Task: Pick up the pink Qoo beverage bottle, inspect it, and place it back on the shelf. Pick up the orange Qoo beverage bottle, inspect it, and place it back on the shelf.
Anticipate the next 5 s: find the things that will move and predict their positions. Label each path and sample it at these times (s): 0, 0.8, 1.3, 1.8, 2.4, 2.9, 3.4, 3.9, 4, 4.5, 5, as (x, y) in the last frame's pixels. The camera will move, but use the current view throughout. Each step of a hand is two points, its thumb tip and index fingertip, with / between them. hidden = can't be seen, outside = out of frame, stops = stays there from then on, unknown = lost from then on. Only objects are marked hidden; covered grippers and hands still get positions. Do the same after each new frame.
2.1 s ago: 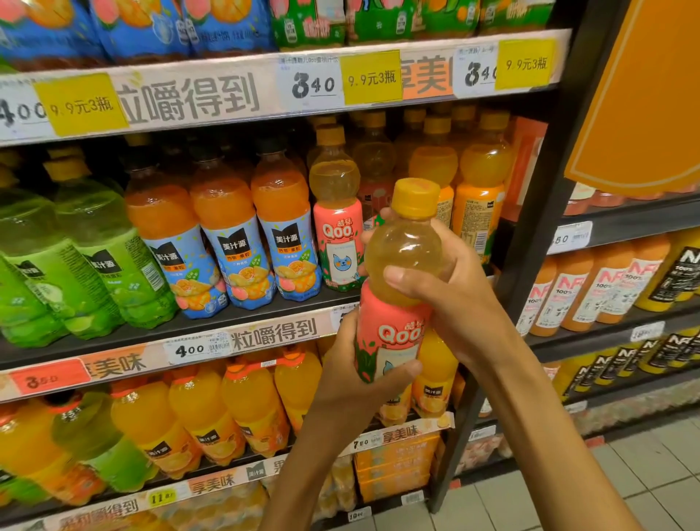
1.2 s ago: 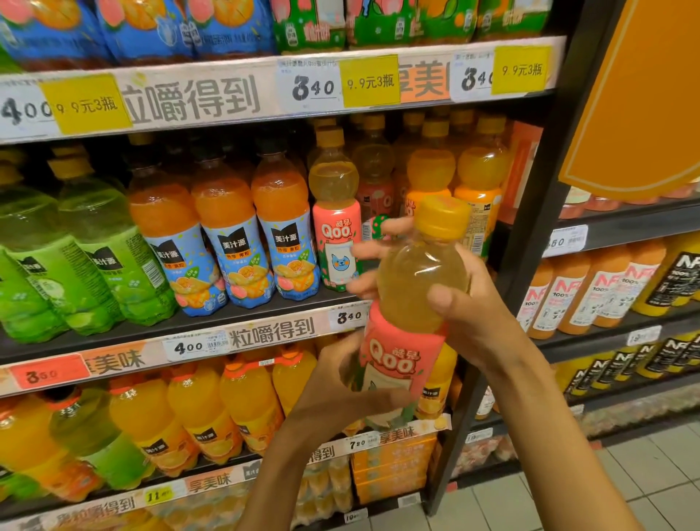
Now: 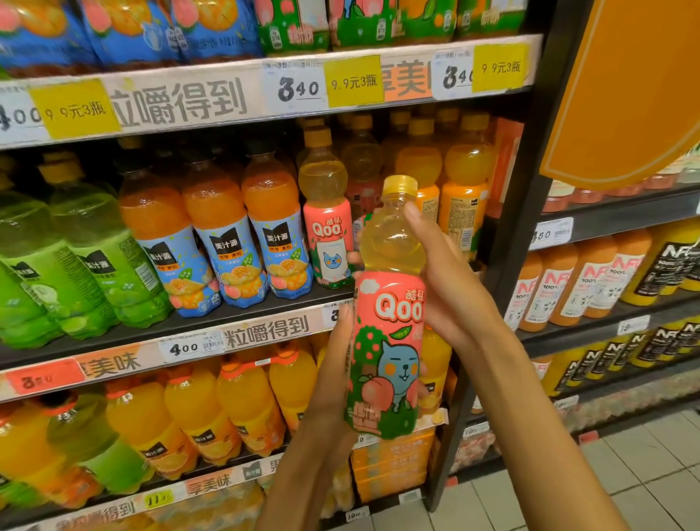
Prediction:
pink Qoo bottle: (389, 312) (390, 304) (388, 300) (399, 300) (399, 256) (389, 218) (380, 207) (379, 200) stops
left hand: (355, 314)/(407, 316) (404, 335)/(404, 321) (398, 320)/(401, 319) (408, 351)/(407, 337) (418, 325)/(378, 281) (398, 285)/(361, 243) (395, 281)/(353, 247) (389, 271)/(356, 231) (388, 270)/(358, 231) (385, 271)/(371, 235) (387, 274)/(380, 241)
right hand: (399, 208)/(370, 215) (379, 228)/(374, 213) (394, 213)/(382, 200) (413, 211)/(377, 200) (379, 219)/(404, 191) (363, 199)/(388, 156) (354, 198)/(391, 156) (377, 201)/(402, 155) (376, 198)/(398, 160) (400, 175)/(434, 140) (406, 187)/(448, 142)

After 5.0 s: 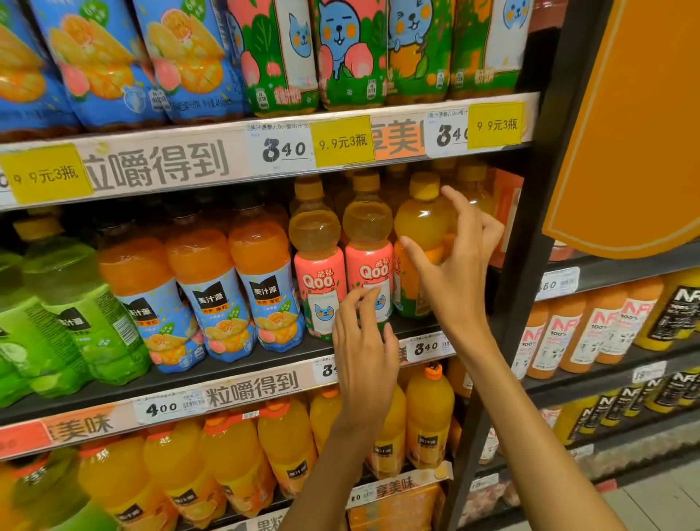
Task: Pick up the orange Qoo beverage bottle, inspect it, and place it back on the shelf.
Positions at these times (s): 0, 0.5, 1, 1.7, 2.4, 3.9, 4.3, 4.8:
orange Qoo bottle: (421, 246) (439, 295) (423, 433) (389, 480) (380, 467) (365, 452) (358, 456) (387, 433)
left hand: (383, 327)/(376, 292) (435, 349)/(392, 285) (439, 458)/(437, 403) (387, 399)/(420, 401) (353, 392)/(391, 379) (366, 396)/(401, 382) (349, 389)/(409, 390) (380, 424)/(420, 411)
right hand: (402, 238)/(445, 193) (420, 257)/(450, 213) (437, 272)/(397, 262) (417, 260)/(375, 267) (407, 270)/(375, 274) (398, 267)/(369, 279) (386, 276)/(359, 287) (410, 268)/(367, 294)

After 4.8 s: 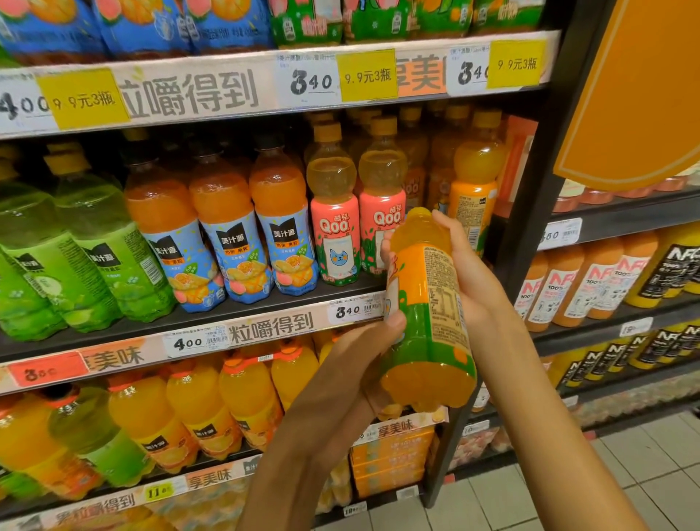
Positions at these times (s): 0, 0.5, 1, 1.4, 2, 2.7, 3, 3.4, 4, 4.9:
orange Qoo bottle: (424, 304) (415, 303) (404, 284) (428, 260) (423, 273) (417, 254) (433, 232) (458, 180) (454, 178) (446, 168)
left hand: (402, 333)/(435, 327) (420, 330)/(433, 320) (417, 333)/(413, 307) (405, 302)/(402, 279) (394, 311)/(395, 287) (420, 341)/(384, 278) (443, 313)/(418, 270) (437, 271)/(396, 233) (440, 264)/(406, 234) (436, 252)/(413, 221)
right hand: (425, 209)/(383, 234) (426, 207)/(373, 226) (420, 188)/(389, 186) (421, 203)/(414, 173) (398, 234)/(412, 181) (390, 255)/(391, 190) (425, 200)/(433, 162) (432, 183)/(475, 133) (420, 191)/(461, 150) (462, 163)/(498, 132)

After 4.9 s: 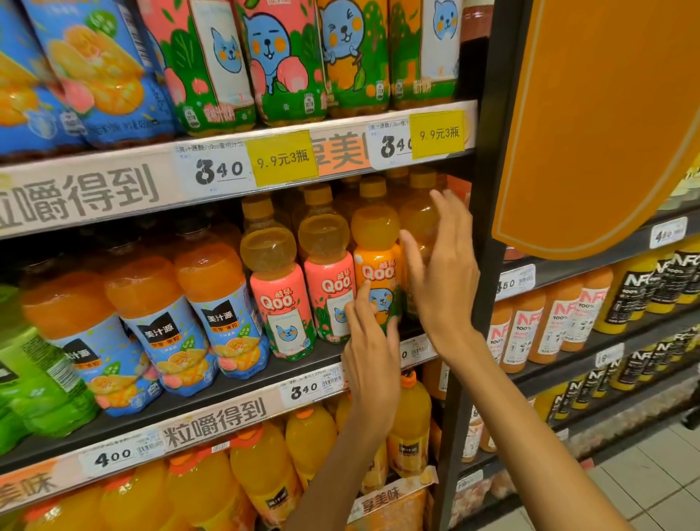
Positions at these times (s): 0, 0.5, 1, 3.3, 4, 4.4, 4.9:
orange Qoo bottle: (420, 232) (421, 247) (426, 288) (342, 414) (329, 385) (335, 394) (332, 429)
left hand: (393, 314)/(364, 283) (386, 320)/(366, 289) (428, 347)/(388, 291) (344, 398)/(392, 449) (392, 424)/(357, 358) (376, 407)/(341, 342) (386, 473)/(353, 374)
right hand: (403, 225)/(435, 192) (400, 241)/(440, 210) (397, 269)/(437, 232) (343, 259)/(313, 283) (342, 295)/(346, 245) (316, 402)/(330, 282) (334, 369)/(327, 271)

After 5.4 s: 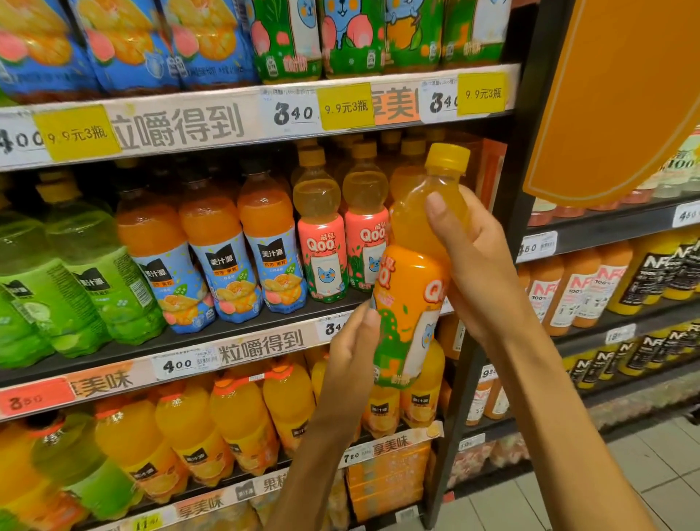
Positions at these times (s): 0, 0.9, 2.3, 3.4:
orange Qoo bottle: (418, 268) (420, 301) (413, 311) (410, 286)
left hand: (382, 310)/(399, 296) (381, 303)/(429, 314) (387, 309)/(445, 329) (432, 357)/(409, 298)
right hand: (427, 199)/(411, 186) (427, 213)/(396, 204) (423, 222)/(386, 234) (391, 250)/(398, 200)

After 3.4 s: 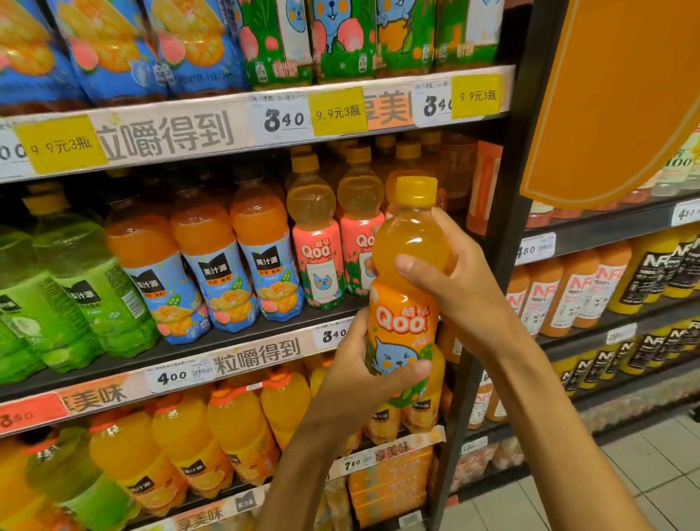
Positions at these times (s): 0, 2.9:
orange Qoo bottle: (407, 293) (447, 208)
left hand: (431, 366)/(406, 305) (415, 266)/(410, 248)
right hand: (386, 258)/(393, 205) (443, 241)/(468, 192)

